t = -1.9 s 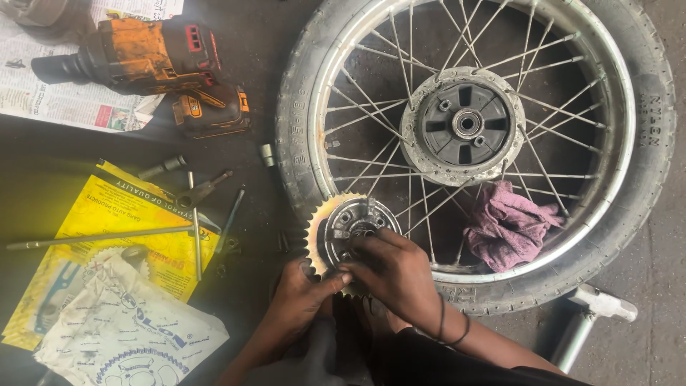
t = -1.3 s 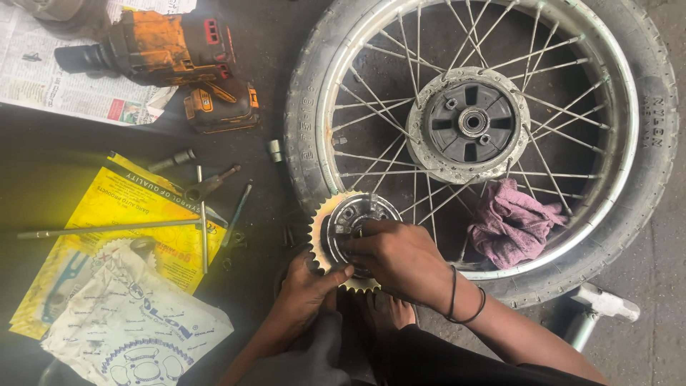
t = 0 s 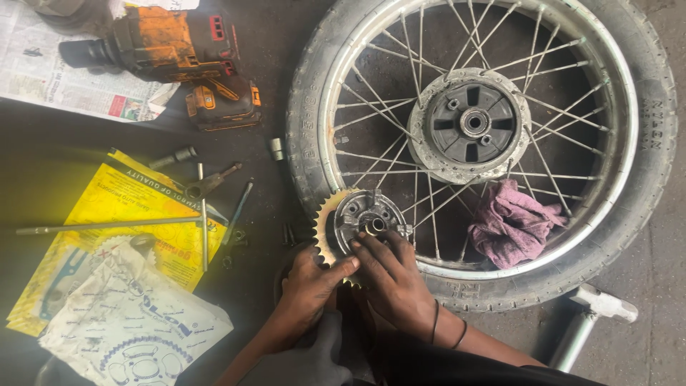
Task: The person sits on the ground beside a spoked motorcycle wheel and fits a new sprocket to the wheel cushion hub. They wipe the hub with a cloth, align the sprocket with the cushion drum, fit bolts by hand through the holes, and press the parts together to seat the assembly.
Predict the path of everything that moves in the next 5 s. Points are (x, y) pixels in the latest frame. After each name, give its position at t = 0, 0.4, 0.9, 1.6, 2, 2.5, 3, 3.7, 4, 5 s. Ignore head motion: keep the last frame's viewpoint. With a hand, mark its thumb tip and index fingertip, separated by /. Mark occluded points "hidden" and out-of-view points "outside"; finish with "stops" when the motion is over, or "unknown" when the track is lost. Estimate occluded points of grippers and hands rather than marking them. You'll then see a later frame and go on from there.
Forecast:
gold toothed sprocket: (356, 238) (356, 239) (380, 220) (384, 242) (385, 240) (384, 237) (383, 237) (381, 236) (379, 233) (381, 238)
grey metal cushion hub: (371, 225) (371, 227) (394, 211) (392, 250) (394, 250) (394, 248) (392, 247) (390, 250) (385, 244) (384, 249)
left hand: (353, 261)/(352, 252) (325, 260)/(335, 249) (378, 239)/(369, 233) (397, 241)/(386, 213) (397, 241)/(389, 212) (401, 238)/(400, 214) (390, 238)/(398, 212) (393, 237)/(396, 216) (388, 227)/(383, 215) (401, 235)/(380, 212)
right hand: (363, 286)/(354, 244) (362, 285)/(355, 246) (400, 255)/(399, 207) (418, 248)/(401, 220) (421, 245)/(400, 219) (417, 239)/(399, 220) (416, 239)/(397, 218) (412, 237)/(396, 219) (411, 237)/(392, 217) (411, 242)/(390, 220)

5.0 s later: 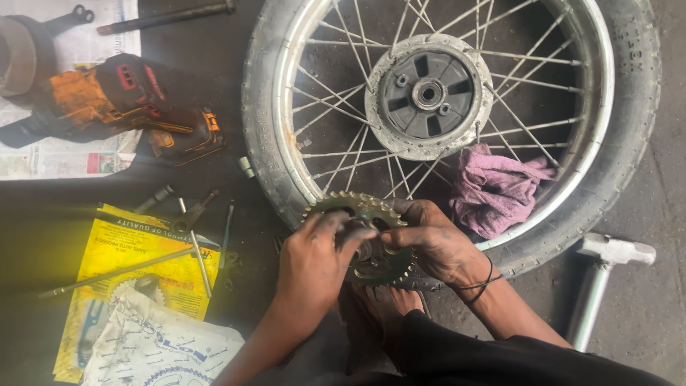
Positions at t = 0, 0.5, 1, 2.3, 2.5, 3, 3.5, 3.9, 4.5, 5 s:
left hand: (370, 235)/(349, 213) (362, 231)/(350, 217) (360, 245)/(349, 219) (358, 242)/(346, 227) (355, 242)/(348, 219) (350, 238)/(350, 220) (358, 232)/(348, 223) (356, 236)/(348, 227) (346, 238)/(341, 224) (354, 241)/(357, 222)
right hand: (389, 238)/(369, 216) (385, 239)/(370, 215) (388, 236)/(371, 213) (382, 241)/(365, 218) (382, 239)/(369, 218) (382, 241)/(366, 216) (383, 243)/(367, 219) (382, 245)/(366, 222) (376, 244)/(365, 222) (385, 239)/(368, 216)

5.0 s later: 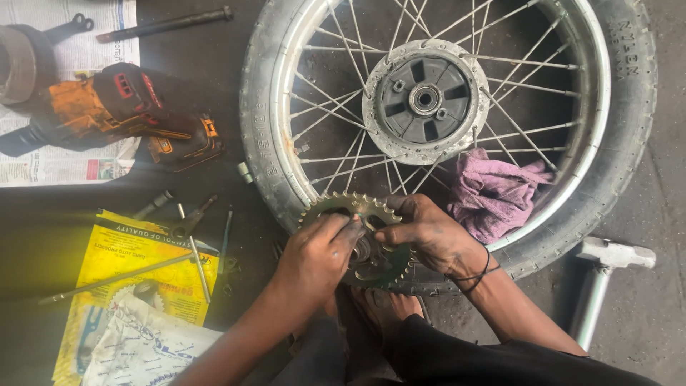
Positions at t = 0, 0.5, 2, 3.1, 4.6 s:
gold toothed sprocket: (357, 239) (358, 226) (297, 219) (298, 220) (342, 305)
grey metal cushion hub: (361, 249) (356, 232) (296, 220) (298, 221) (334, 271)
left hand: (352, 240)/(356, 221) (352, 218)/(349, 184) (281, 253)/(273, 246) (275, 188)/(259, 175) (332, 311)/(315, 283)
right hand: (383, 238)/(366, 215) (371, 205)/(357, 186) (310, 186)/(315, 169) (304, 217)/(305, 195) (368, 296)/(356, 264)

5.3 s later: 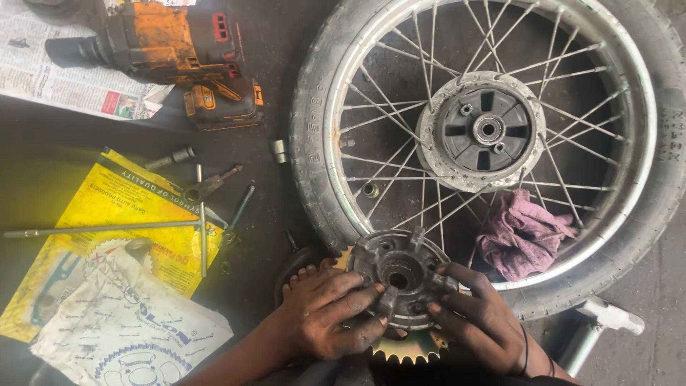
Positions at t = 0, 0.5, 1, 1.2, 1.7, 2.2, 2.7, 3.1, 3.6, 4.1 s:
gold toothed sprocket: (399, 327) (418, 329) (448, 332) (478, 313) (503, 306) (513, 318) (511, 276) (494, 277) (516, 322) (513, 334)
grey metal cushion hub: (400, 279) (422, 277) (451, 287) (484, 279) (513, 274) (516, 288) (502, 255) (480, 253) (510, 289) (508, 295)
short dark bolt: (498, 148) (498, 148) (498, 148) (498, 148) hidden hidden hidden hidden hidden (513, 305)
left hand: (378, 324)/(379, 323) (404, 311)/(417, 303) (443, 303)/(451, 258) (477, 161)/(488, 149) (494, 134)/(505, 132) (508, 278)/(515, 274) (490, 243)/(495, 239) (461, 235)/(471, 243) (497, 273)/(499, 270) (515, 313)/(523, 297)
right hand: (432, 334)/(432, 304) (458, 330)/(450, 307) (486, 343)/(488, 299) (498, 339)/(513, 296) (530, 338)/(545, 293) (536, 330)/(532, 277) (517, 295)/(569, 267) (497, 285)/(518, 263) (523, 330)/(561, 289) (537, 338)/(530, 307)

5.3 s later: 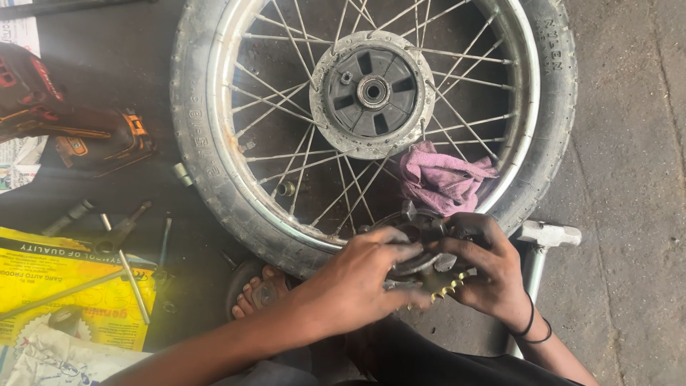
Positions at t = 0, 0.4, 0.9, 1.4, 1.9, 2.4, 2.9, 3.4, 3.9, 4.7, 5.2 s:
gold toothed sprocket: (437, 281) (428, 276) (358, 220) (340, 227) (342, 224) (341, 224) (343, 222) (348, 218) stops
grey metal cushion hub: (416, 242) (419, 237) (339, 209) (319, 211) (319, 205) (319, 204) (320, 203) stops
left hand: (424, 298)/(417, 251) (418, 316)/(411, 229) (345, 243)/(334, 194) (333, 242)/(319, 193) (335, 236)/(307, 175) (337, 234)/(319, 190) (338, 231)/(315, 182) stops
right hand: (433, 282)/(435, 245) (426, 272)/(432, 231) (360, 246)/(359, 193) (341, 234)/(348, 207) (342, 227)/(350, 206) (345, 231)/(349, 208) (353, 228)/(346, 206) (353, 219)/(350, 197) (354, 216)/(353, 196) (345, 221)/(363, 199) (349, 227)/(359, 207)

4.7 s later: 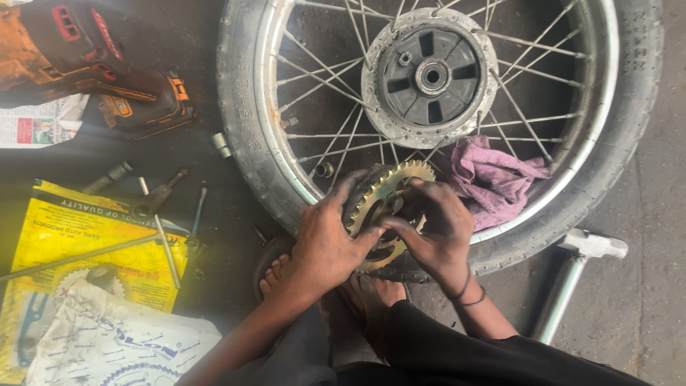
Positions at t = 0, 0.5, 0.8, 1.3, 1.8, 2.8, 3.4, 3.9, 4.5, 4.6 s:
gold toothed sprocket: (389, 213) (390, 214) (390, 214) (391, 211) (387, 216) (381, 218) (379, 217) (378, 217) (412, 235) (407, 230)
grey metal cushion hub: (366, 189) (367, 190) (367, 191) (367, 188) (363, 191) (366, 211) (364, 211) (364, 211) (402, 205) (393, 203)
left hand: (383, 227)/(365, 170) (382, 224)/(365, 170) (384, 224)/(368, 171) (386, 220)/(371, 168) (379, 226)/(365, 169) (369, 229)/(362, 175) (365, 229)/(358, 174) (366, 228)/(360, 176) (394, 252)/(402, 208) (410, 271)/(427, 231)
right hand: (384, 214)/(408, 194) (387, 220)/(400, 201) (391, 220)/(406, 193) (388, 209)/(405, 203) (387, 212)/(407, 190) (376, 218)/(391, 196) (376, 217)/(387, 195) (375, 216)/(383, 203) (482, 207)/(459, 185) (495, 197)/(436, 182)

